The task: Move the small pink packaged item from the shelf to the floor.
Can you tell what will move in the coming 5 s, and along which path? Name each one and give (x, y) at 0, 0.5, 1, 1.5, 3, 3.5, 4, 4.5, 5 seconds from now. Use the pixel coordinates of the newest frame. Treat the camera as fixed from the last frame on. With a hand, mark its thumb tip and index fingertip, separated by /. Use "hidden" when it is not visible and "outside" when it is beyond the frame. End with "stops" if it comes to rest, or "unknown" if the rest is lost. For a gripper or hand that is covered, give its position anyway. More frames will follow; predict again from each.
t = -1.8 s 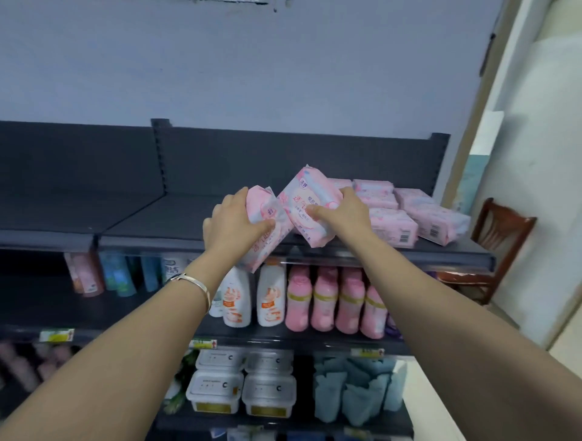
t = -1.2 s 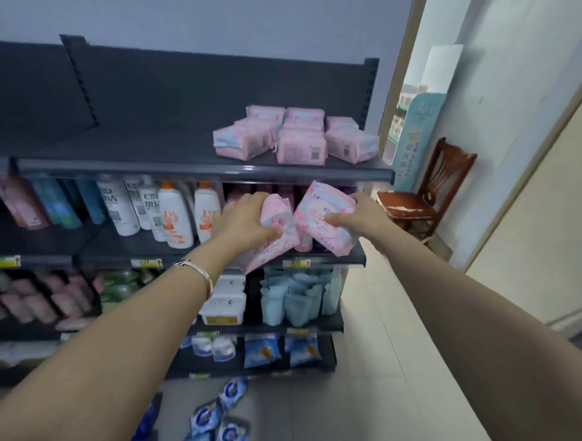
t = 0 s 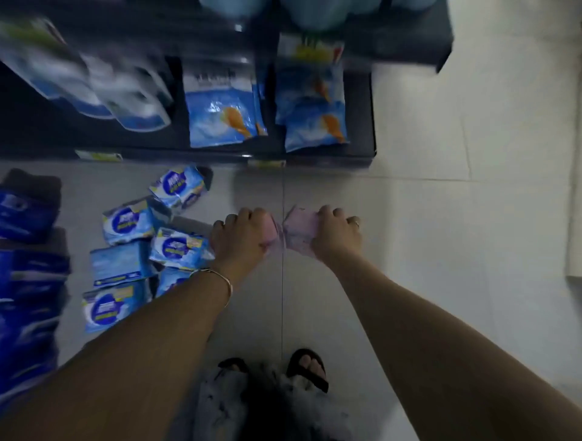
pink sanitary pad pack: (260, 229) (273, 212) (275, 216) stops
pink sanitary pad pack: (305, 230) (313, 218) (320, 221) stops
left hand: (270, 243)/(258, 215) (289, 224)/(288, 196) (278, 206)/(273, 207) unknown
right hand: (316, 239)/(323, 214) (319, 231)/(320, 208) (311, 203)/(314, 193) unknown

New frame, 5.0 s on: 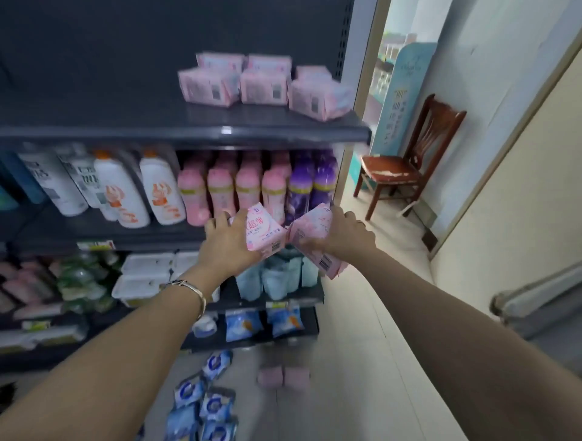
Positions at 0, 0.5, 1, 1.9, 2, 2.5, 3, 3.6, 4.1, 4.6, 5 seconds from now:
pink sanitary pad pack: (260, 233) (275, 351) (268, 412) (268, 407) stops
pink sanitary pad pack: (317, 238) (315, 348) (298, 407) (288, 405) (287, 403) (292, 401) stops
pink sanitary pad pack: (209, 86) (209, 86) (209, 86) (209, 86) (209, 86) (209, 86) (209, 86) (209, 86) (209, 86) (219, 88) (200, 95)
pink sanitary pad pack: (265, 87) (265, 87) (265, 87) (265, 87) (265, 87) (265, 87) (265, 87) (265, 87) (265, 87) (263, 90) (254, 98)
left hand: (264, 252)/(243, 208) (279, 366)/(264, 327) (272, 425)/(262, 392) (266, 414)/(266, 396) (265, 406)/(266, 394) (254, 336)/(254, 335) (238, 203)/(243, 194) (216, 99)/(224, 86) (212, 76)/(216, 56) (232, 73)/(226, 50) (222, 82)/(213, 66)
right hand: (295, 243)/(332, 215) (298, 352)/(321, 320) (287, 414)/(305, 384) (288, 414)/(290, 392) (286, 406)/(288, 391) (277, 332)/(280, 332) (282, 194)/(284, 191) (260, 97)/(257, 84) (253, 78)/(255, 57) (254, 77)/(259, 59) (239, 90)/(252, 69)

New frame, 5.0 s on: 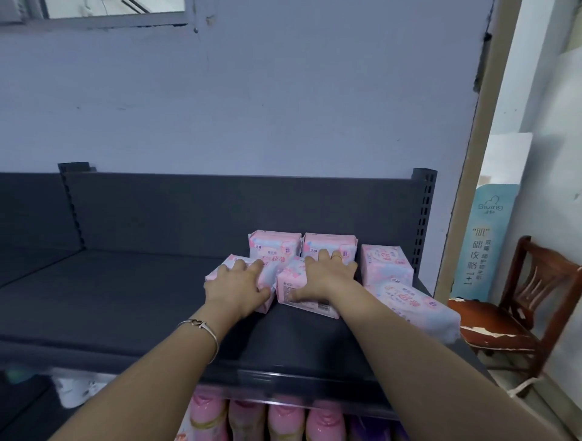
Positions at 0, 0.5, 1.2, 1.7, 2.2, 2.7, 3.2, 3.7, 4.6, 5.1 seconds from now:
pink sanitary pad pack: (244, 282) (230, 303) (228, 314) (187, 286) outside outside outside outside outside outside
pink sanitary pad pack: (307, 287) (296, 307) (291, 308) (249, 287) outside outside outside outside outside outside
left hand: (267, 285)/(261, 261) (257, 282)/(239, 268) (244, 329)/(229, 277) (211, 308)/(182, 247) outside/(104, 387) outside outside outside outside outside
right hand: (287, 294)/(307, 260) (274, 312)/(292, 271) (278, 310)/(294, 271) (237, 293)/(283, 240) outside/(261, 386) outside outside outside outside outside

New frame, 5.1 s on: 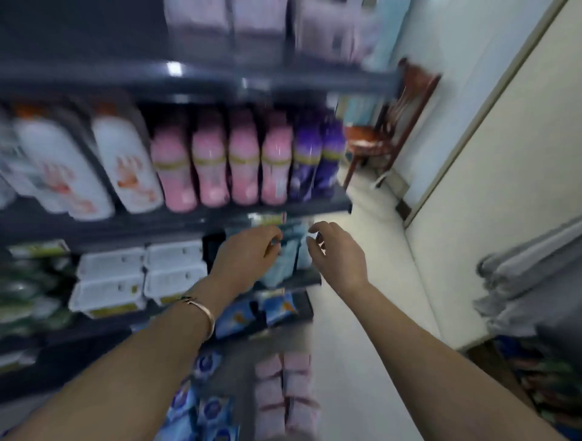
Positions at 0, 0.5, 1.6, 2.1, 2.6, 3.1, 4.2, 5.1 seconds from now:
pink sanitary pad pack: (316, 8) (316, 8) (331, 8) (326, 9) outside outside (317, 349) outside
pink sanitary pad pack: (335, 32) (335, 32) (369, 34) (376, 34) (390, 21) outside (357, 348) outside
left hand: (278, 239)/(280, 235) (269, 32)/(278, 8) (341, 11)/outside (334, 24)/(308, 0) outside outside (313, 367)/(302, 325) outside/(277, 435)
right hand: (310, 236)/(311, 229) (347, 25)/(349, 8) (376, 48)/(359, 8) (371, 52)/(361, 16) (376, 41)/(384, 7) (365, 22)/outside (351, 356)/(368, 332) outside/(309, 438)

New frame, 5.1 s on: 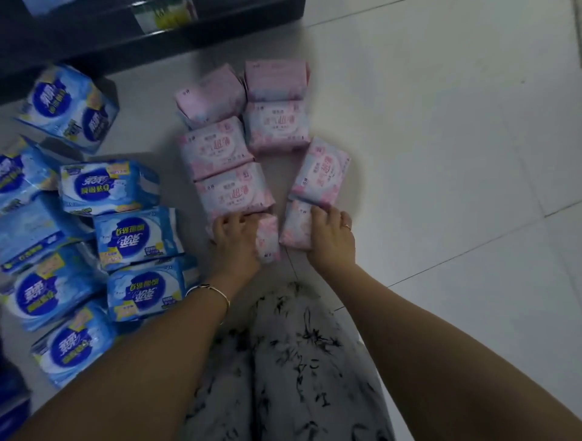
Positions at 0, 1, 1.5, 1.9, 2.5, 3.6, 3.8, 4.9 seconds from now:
pink sanitary pad pack: (250, 236) (226, 218) stops
pink sanitary pad pack: (307, 225) (314, 235) stops

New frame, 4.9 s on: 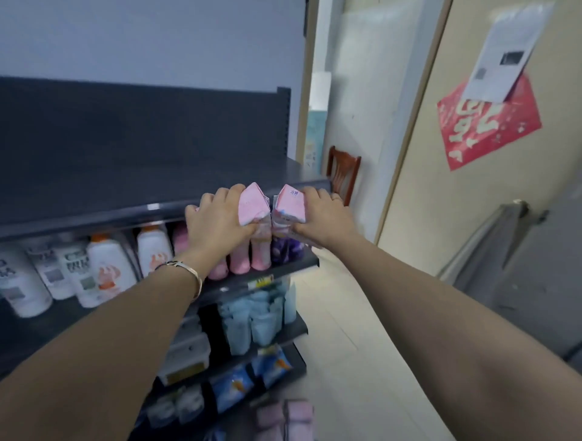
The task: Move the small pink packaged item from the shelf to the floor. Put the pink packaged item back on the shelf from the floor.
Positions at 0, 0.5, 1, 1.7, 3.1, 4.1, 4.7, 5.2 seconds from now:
pink sanitary pad pack: (252, 209) (306, 335) outside outside outside outside outside hidden
pink sanitary pad pack: (293, 211) (343, 333) (338, 440) outside outside outside hidden hidden
left hand: (259, 219)/(241, 187) (312, 339)/(297, 317) outside outside outside (248, 372)/(244, 375) outside unknown
right hand: (293, 226)/(305, 197) (337, 339)/(348, 320) outside/(342, 436) outside outside (288, 355)/(290, 355) (147, 396)/(150, 388) unknown

